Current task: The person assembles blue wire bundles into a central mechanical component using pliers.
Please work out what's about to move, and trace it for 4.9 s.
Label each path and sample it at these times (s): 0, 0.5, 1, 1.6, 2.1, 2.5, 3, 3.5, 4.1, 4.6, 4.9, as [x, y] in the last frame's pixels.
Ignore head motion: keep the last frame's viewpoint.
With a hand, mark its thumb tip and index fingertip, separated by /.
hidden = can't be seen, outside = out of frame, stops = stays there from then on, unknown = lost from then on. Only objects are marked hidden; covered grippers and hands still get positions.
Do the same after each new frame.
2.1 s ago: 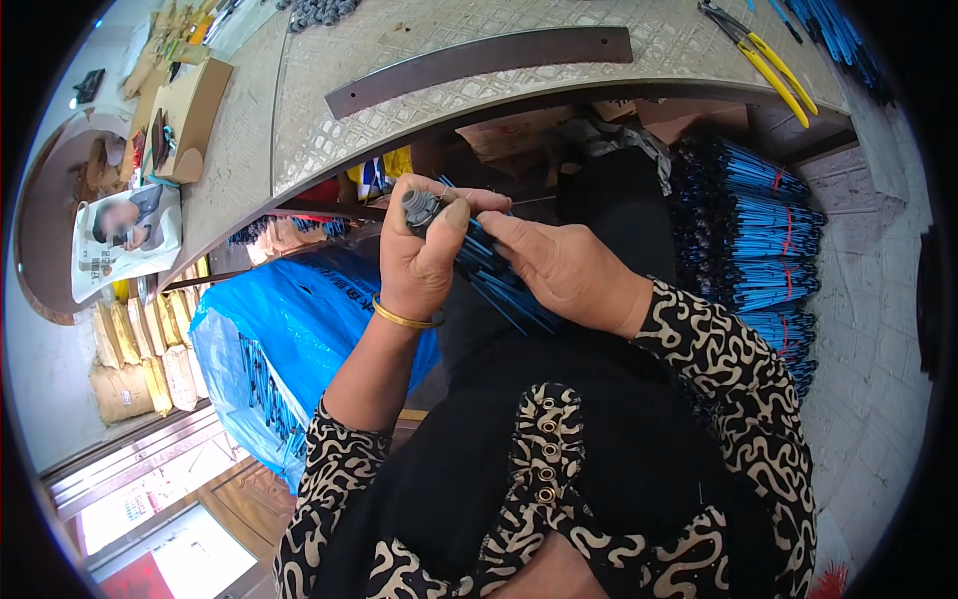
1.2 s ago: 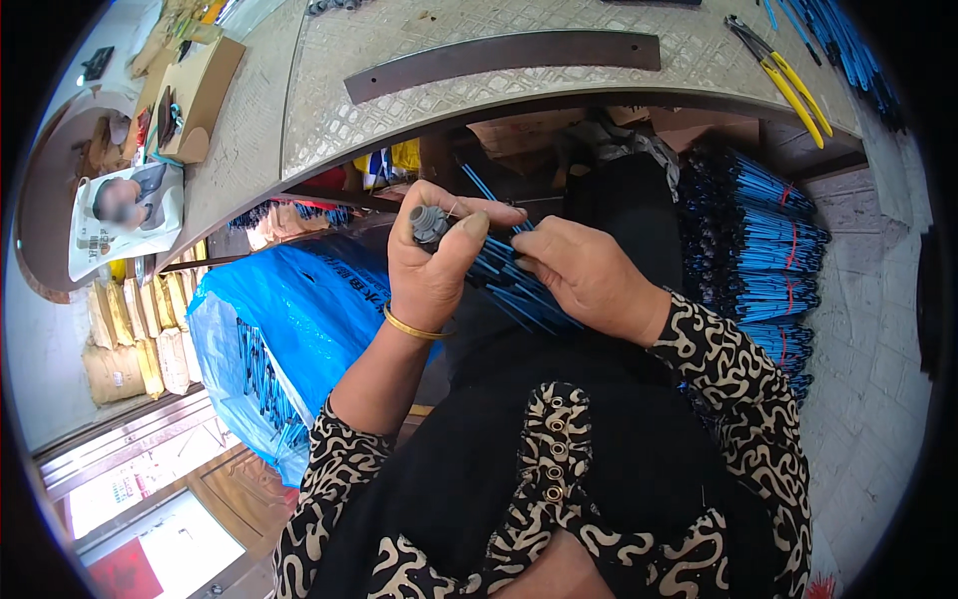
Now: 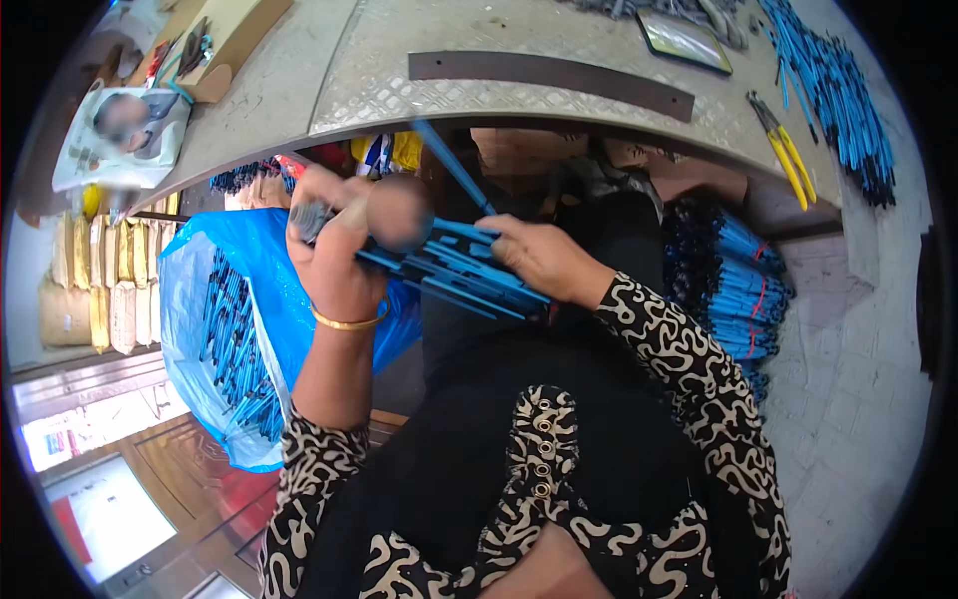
blue rib bundle with gray hub: [442, 258] [491, 220] [496, 213] [499, 199] [518, 188] [502, 215] [492, 201] [486, 197] [484, 196] [492, 179] [481, 188]
left hand: [364, 211]/[356, 215] [520, 232]/[498, 216] [527, 232]/[505, 211] [532, 222]/[510, 194] [534, 219]/[527, 185] [498, 207]/[528, 160] [485, 188]/[520, 141] [481, 185]/[506, 147] [480, 176]/[506, 147] [528, 206]/[501, 160] [513, 201]/[491, 171]
right hand: [490, 255]/[489, 247] [532, 224]/[537, 197] [529, 209]/[533, 207] [539, 204]/[539, 186] [543, 181]/[547, 178] [543, 167]/[547, 175] [524, 152]/[527, 162] [519, 150]/[524, 163] [521, 146]/[526, 160] [520, 153]/[525, 160] [508, 160]/[518, 160]

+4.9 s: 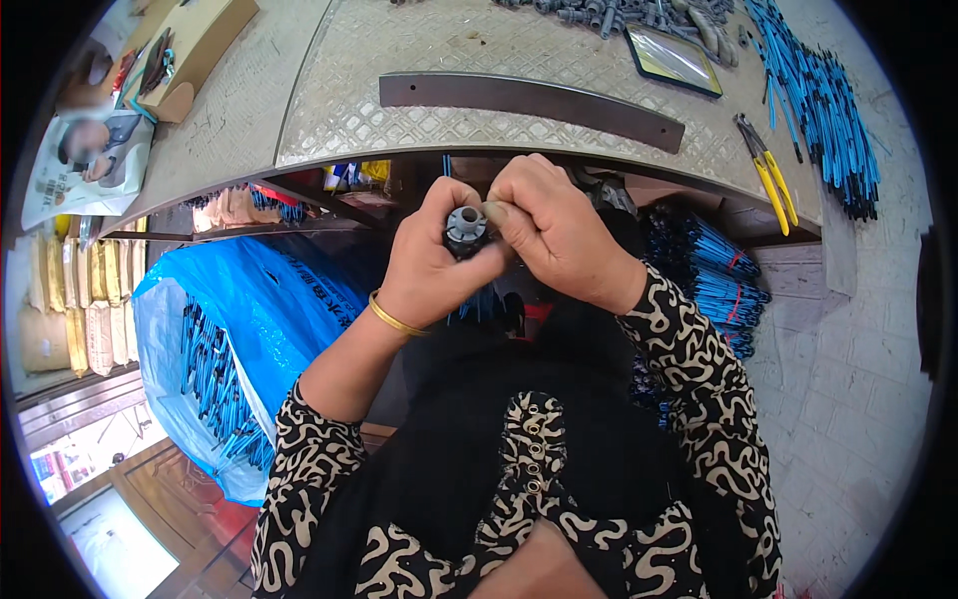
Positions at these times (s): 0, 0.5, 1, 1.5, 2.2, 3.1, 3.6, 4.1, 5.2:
blue rib bundle with gray hub: [467, 235] [458, 270] [465, 262] [469, 265] [472, 277] [474, 280] [483, 264] [486, 266] [485, 282]
yellow-handled pliers: [765, 166] [765, 166] [767, 153] [575, 248] [567, 271] [565, 307] [567, 299] [564, 307] [574, 321]
left hand: [500, 246]/[477, 215] [477, 242]/[460, 225] [496, 271]/[480, 251] [502, 282]/[484, 257] [500, 304]/[488, 270] [516, 330]/[511, 272] [520, 320]/[520, 263] [515, 315]/[519, 262] [522, 345]/[538, 272]
right hand: [497, 208]/[506, 206] [613, 156]/[617, 142] [755, 188]/[757, 184] [626, 257]/[609, 221] [612, 295]/[610, 273] [592, 324]/[572, 276] [595, 361]/[558, 350] [598, 339]/[573, 349] [608, 344]/[598, 361]

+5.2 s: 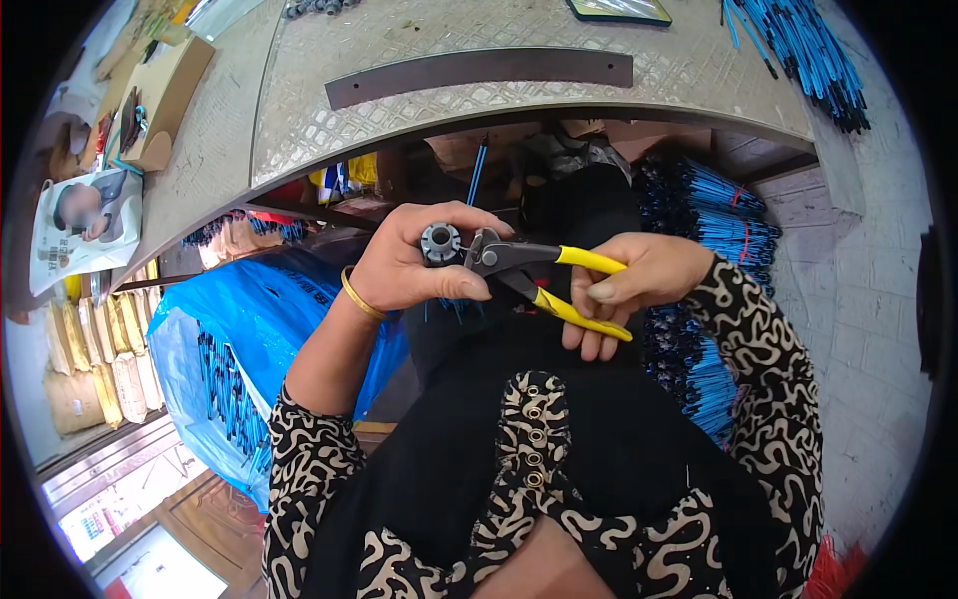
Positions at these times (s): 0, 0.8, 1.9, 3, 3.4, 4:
blue rib bundle with gray hub: [443, 250] [441, 248] [427, 246] [378, 256] [375, 259] [407, 267]
yellow-handled pliers: [545, 274] [544, 262] [504, 204] [376, 202] [386, 202] [431, 170]
left hand: [490, 307]/[500, 231] [488, 287]/[495, 238] [452, 264]/[455, 186] [401, 272]/[383, 224] [399, 281]/[391, 234] [415, 257]/[401, 236]
right hand: [589, 293]/[586, 315] [580, 289]/[581, 294] [532, 248]/[541, 221] [396, 260]/[394, 225] [397, 262]/[401, 225] [436, 240]/[434, 211]

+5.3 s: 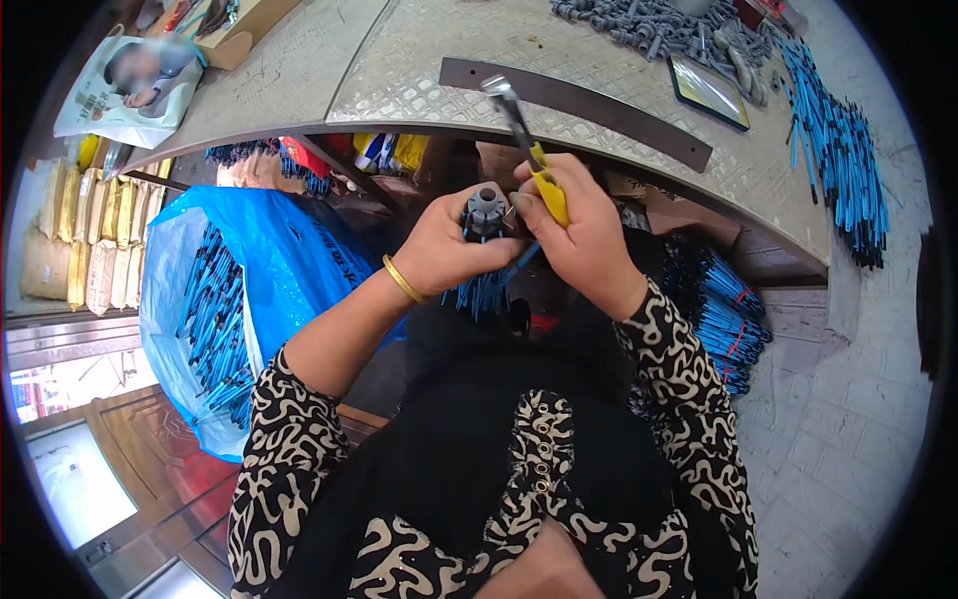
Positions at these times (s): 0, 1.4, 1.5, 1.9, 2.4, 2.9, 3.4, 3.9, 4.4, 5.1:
blue rib bundle with gray hub: [485, 232] [477, 248] [479, 243] [476, 256] [480, 248] [491, 242] [496, 250] [495, 229] [489, 239] [498, 254]
yellow-handled pliers: [533, 150] [521, 283] [516, 284] [511, 277] [555, 291] [577, 288] [585, 276] [581, 255] [567, 272] [567, 309]
left hand: [511, 244]/[500, 227] [498, 277]/[499, 248] [495, 274]/[495, 247] [484, 270]/[487, 240] [499, 283]/[509, 243] [523, 274]/[529, 239] [535, 274]/[543, 239] [527, 268]/[531, 224] [518, 282]/[527, 237] [515, 310]/[542, 259]
right hand: [532, 197]/[536, 181] [533, 315]/[529, 318] [520, 313]/[518, 314] [507, 302]/[508, 301] [578, 332]/[539, 321] [589, 321]/[567, 275] [595, 331]/[558, 316] [595, 304]/[598, 226] [595, 333]/[577, 279] [596, 327]/[591, 355]

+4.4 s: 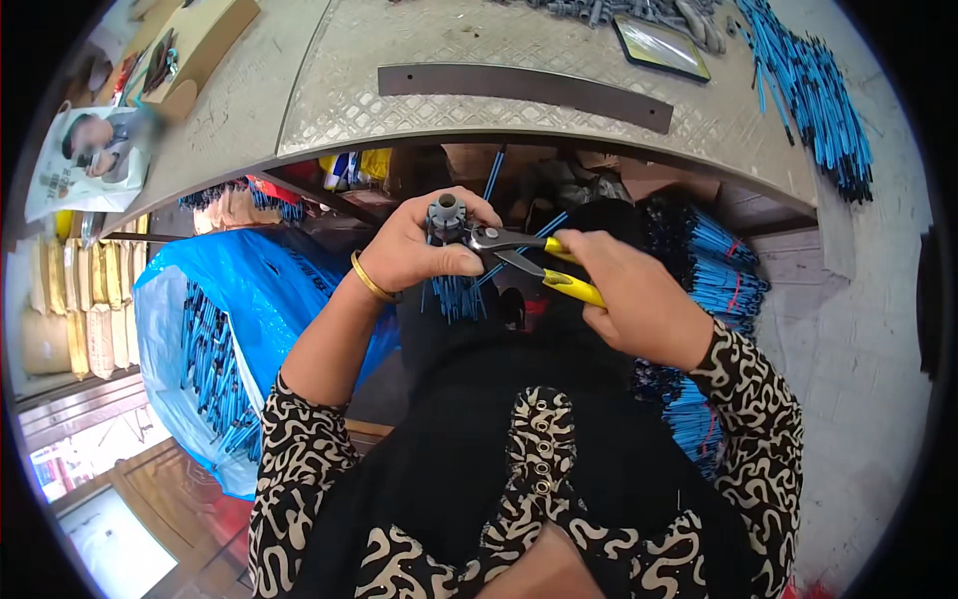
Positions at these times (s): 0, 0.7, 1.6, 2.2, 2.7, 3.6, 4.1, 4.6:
blue rib bundle with gray hub: [451, 240] [462, 252] [457, 250] [454, 249] [451, 249] [439, 250] [424, 240] [401, 261]
yellow-handled pliers: [539, 258] [546, 295] [552, 276] [547, 261] [526, 234] [740, 133] stops
left hand: [486, 278]/[491, 229] [488, 308]/[511, 249] [494, 292]/[501, 252] [489, 272]/[474, 246] [479, 244]/[484, 195] [441, 244]/[456, 198] [421, 231]/[442, 181] [397, 249]/[399, 156]
right hand: [578, 315]/[551, 263] [578, 309]/[579, 338] [573, 307]/[562, 303] [563, 296]/[570, 300] [555, 277]/[565, 255] [717, 131]/[710, 95] [605, 220]/[599, 170] [418, 267]/[406, 213]

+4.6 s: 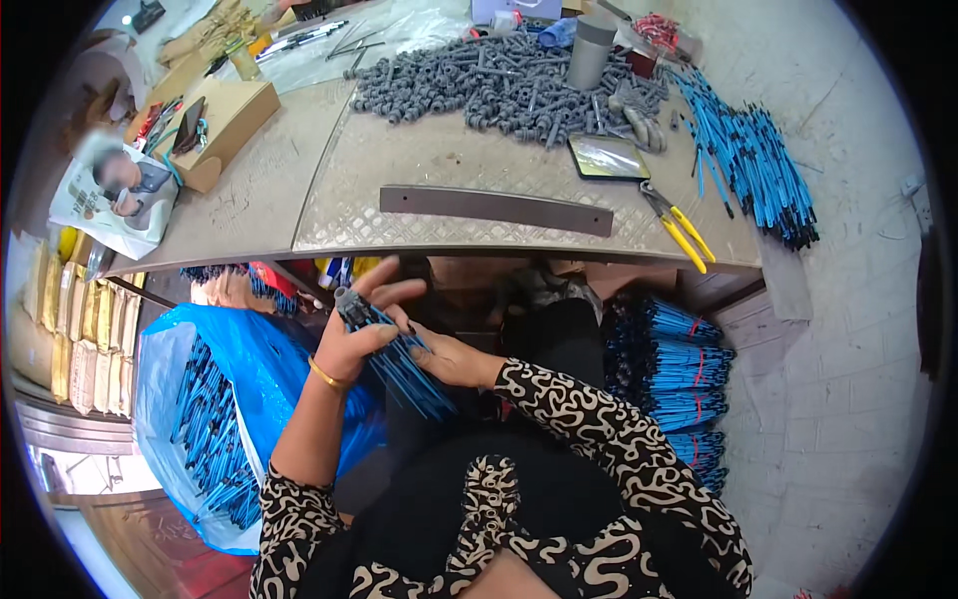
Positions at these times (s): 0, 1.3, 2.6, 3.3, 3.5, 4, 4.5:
blue rib bundle with gray hub: [392, 352] [449, 419] [426, 410] [447, 433] [454, 426] [456, 418] [459, 409]
left hand: [392, 339]/[395, 265] [396, 394]/[413, 399] [404, 378]/[413, 394] [430, 431]/[448, 427] [432, 408]/[452, 398] [435, 409]/[443, 393] [432, 392]/[447, 377]
right hand: [406, 359]/[396, 315] [459, 442]/[442, 403] [454, 427]/[426, 374] [457, 449]/[444, 438] [457, 430]/[447, 421] [460, 427]/[443, 410] [469, 420]/[464, 416]

